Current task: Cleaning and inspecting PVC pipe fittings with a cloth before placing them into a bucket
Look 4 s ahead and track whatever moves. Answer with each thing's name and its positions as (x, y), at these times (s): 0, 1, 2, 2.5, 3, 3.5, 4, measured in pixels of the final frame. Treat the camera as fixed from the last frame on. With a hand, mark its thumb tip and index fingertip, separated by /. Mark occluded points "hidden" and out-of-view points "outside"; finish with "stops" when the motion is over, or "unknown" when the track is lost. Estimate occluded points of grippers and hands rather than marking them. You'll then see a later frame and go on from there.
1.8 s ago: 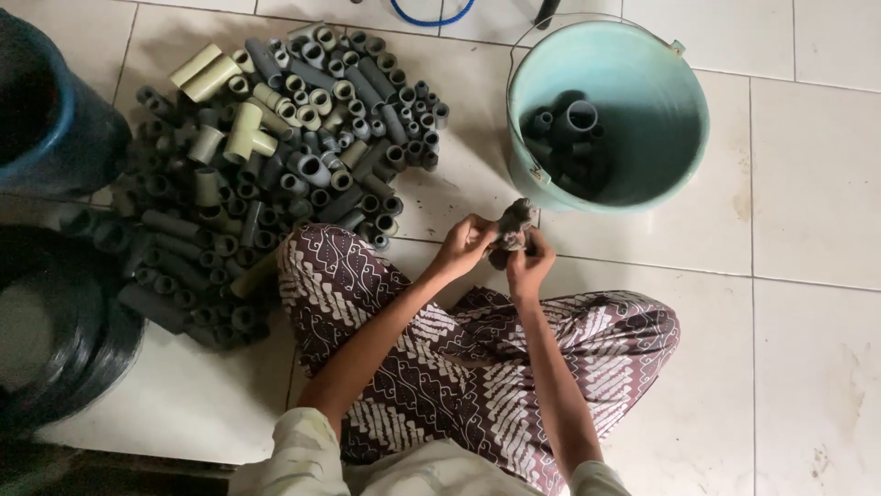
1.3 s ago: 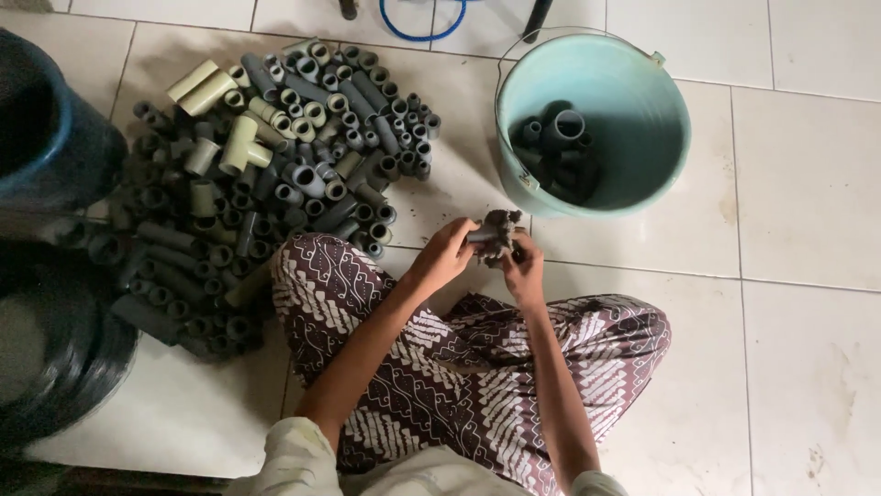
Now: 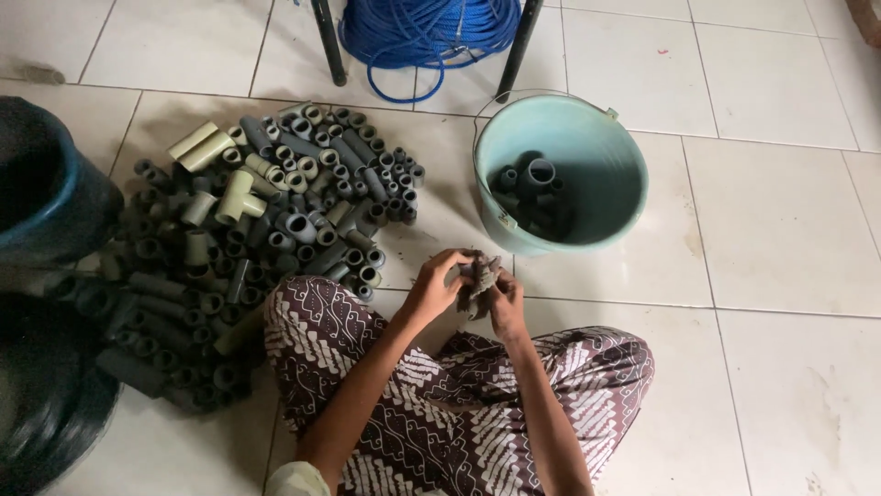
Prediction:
dirty gray-brown cloth: (480, 284) (501, 259) (488, 267) (459, 289) (483, 276) (480, 279) (489, 275)
small gray PVC fitting: (464, 271) (484, 280) (476, 267) (427, 234) (470, 258) (468, 269) (470, 273)
left hand: (468, 278)/(473, 261) (486, 292)/(484, 266) (481, 275)/(469, 258) (432, 237)/(424, 226) (469, 266)/(467, 243) (459, 278)/(469, 257) (458, 265)/(458, 275)
right hand: (475, 268)/(473, 283) (503, 270)/(515, 249) (513, 267)/(494, 260) (472, 281)/(457, 275) (478, 277)/(478, 287) (470, 290)/(468, 288) (490, 278)/(483, 271)

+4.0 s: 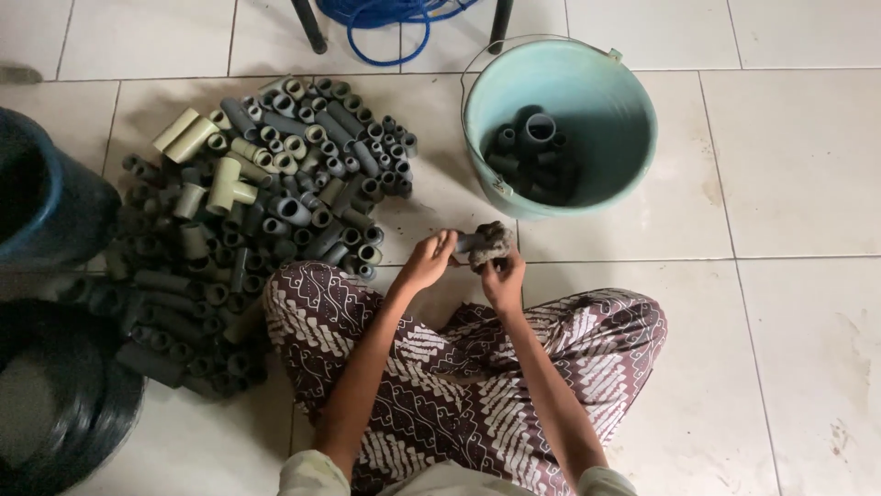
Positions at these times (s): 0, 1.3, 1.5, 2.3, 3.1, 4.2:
left hand: (454, 237)/(456, 247) (474, 248)/(466, 234) (476, 254)/(470, 247) (479, 256)/(471, 230) (476, 251)/(461, 250) (541, 175)/(537, 182)
right hand: (488, 248)/(481, 241) (478, 250)/(477, 273) (479, 253)/(480, 279) (467, 236)/(481, 268) (481, 245)/(485, 261) (487, 237)/(481, 257)

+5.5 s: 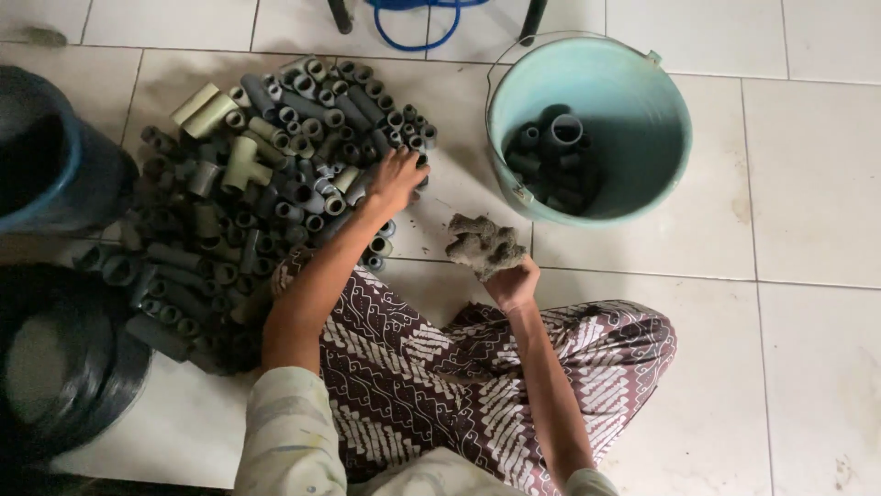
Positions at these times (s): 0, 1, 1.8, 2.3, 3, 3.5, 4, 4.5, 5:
dirty gray-brown cloth: (485, 245) (500, 239) (483, 251) (481, 253) (481, 249) (501, 237) (492, 243) (504, 241) (502, 240)
small gray PVC fitting: (420, 180) (471, 238) (461, 250) (468, 244) (468, 242) (477, 228) (468, 239) (479, 236) (476, 238)
left hand: (416, 196)/(422, 173) (478, 243)/(482, 226) (462, 252)/(465, 260) (467, 232)/(455, 251) (467, 230)/(451, 257) (463, 215)/(463, 246) (468, 246)/(463, 236) (472, 227)/(472, 243) (483, 245)/(474, 237)
right hand: (514, 241)/(497, 229) (492, 242)/(495, 262) (478, 260)/(480, 257) (469, 257)/(496, 270) (467, 233)/(484, 276) (487, 248)/(499, 242) (480, 254)/(481, 238) (500, 246)/(501, 232) (488, 246)/(487, 238)

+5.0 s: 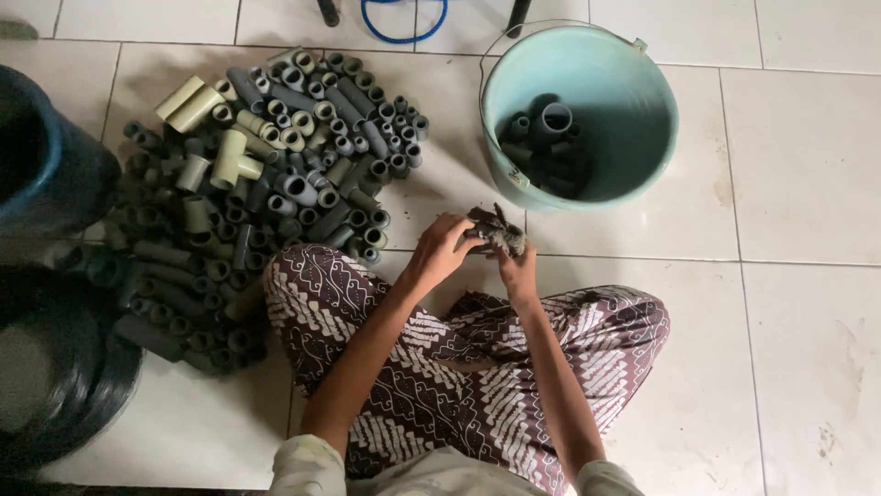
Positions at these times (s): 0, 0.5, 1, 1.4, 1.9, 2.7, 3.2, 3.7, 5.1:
dirty gray-brown cloth: (501, 233) (520, 228) (499, 234) (495, 243) (495, 237) (484, 259) (491, 268) (483, 255) (491, 255)
left hand: (484, 238)/(474, 230) (479, 228)/(471, 222) (486, 236)/(497, 213) (482, 241)/(496, 225) (483, 236)/(481, 222) (480, 238)/(482, 222) (485, 244)/(490, 225) (475, 220)/(460, 234) (477, 238)/(478, 222)
right hand: (488, 239)/(486, 231) (518, 226)/(512, 221) (483, 243)/(478, 226) (471, 227)/(496, 263) (464, 235)/(481, 260) (459, 247)/(468, 264) (474, 225)/(483, 236) (467, 248)/(488, 282) (479, 233)/(487, 275)

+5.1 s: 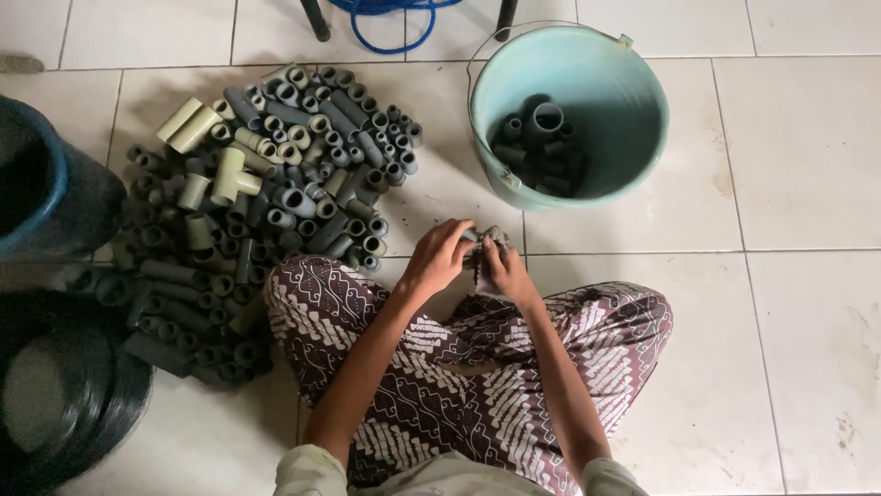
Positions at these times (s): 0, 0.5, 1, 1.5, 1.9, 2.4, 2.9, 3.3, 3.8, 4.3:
dirty gray-brown cloth: (487, 258) (495, 237) (486, 239) (488, 238) (485, 236) (483, 259) (483, 243) (518, 248) (494, 238) (500, 239)
small gray PVC fitting: (471, 236) (462, 212) (573, 132) hidden hidden hidden hidden hidden hidden hidden
small gray PVC fitting: (407, 161) (407, 161) (407, 161) (407, 161) (407, 161) (407, 161) (407, 161) (410, 163) (415, 167) (471, 225)
left hand: (473, 241)/(473, 225) (457, 212)/(457, 212) (573, 145)/(579, 123) (549, 175)/(549, 179) (559, 162)/(564, 165) (484, 76)/(453, 102) (414, 175)/(413, 155) (410, 170)/(413, 158) (418, 172)/(411, 158) (466, 231)/(465, 212)
right hand: (474, 237)/(485, 277) (484, 247)/(494, 260) (475, 253)/(489, 262) (475, 252)/(494, 267) (471, 258)/(488, 263) (516, 247)/(516, 251) (492, 249)/(502, 256) (488, 218)/(503, 226) (519, 229)/(495, 230) (491, 235)/(486, 216)

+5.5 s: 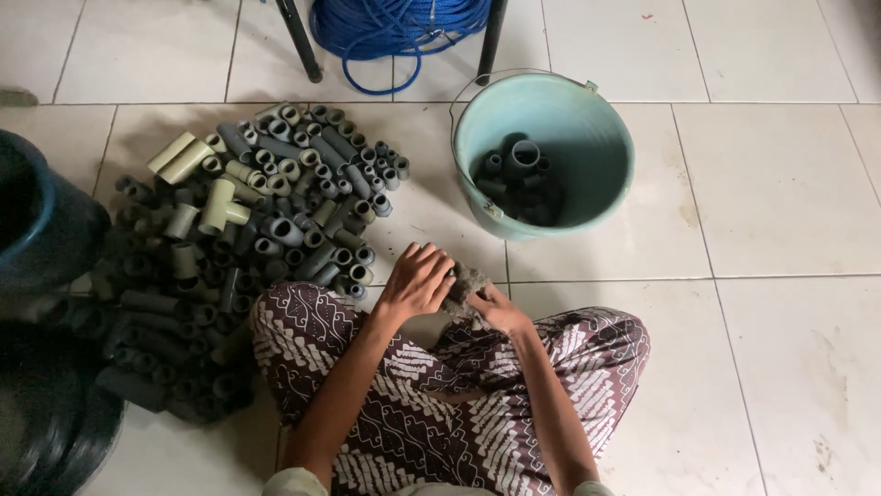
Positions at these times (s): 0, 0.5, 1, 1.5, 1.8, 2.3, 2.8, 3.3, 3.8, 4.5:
dirty gray-brown cloth: (465, 288) (461, 282) (475, 277) (464, 274) (459, 275) (469, 271) (468, 267) (468, 263) (491, 265) (495, 264)
small gray PVC fitting: (452, 273) (445, 269) (451, 258) (449, 267) (449, 263) (449, 257) (446, 259) (439, 248) (430, 245) (450, 254)
left hand: (456, 276)/(451, 267) (444, 257)/(435, 280) (458, 257)/(461, 239) (451, 261)/(442, 263) (445, 265)/(432, 285) (456, 251)/(460, 246) (453, 255)/(448, 254) (424, 234)/(431, 245) (426, 238)/(442, 234) (462, 267)/(445, 251)
right hand: (454, 286)/(486, 295) (443, 297)/(478, 307) (463, 291)/(475, 291) (442, 274)/(475, 297) (447, 293)/(471, 303) (459, 267)/(463, 291) (459, 269)/(470, 305) (459, 271)/(456, 280) (493, 273)/(483, 257) (477, 275)/(486, 250)

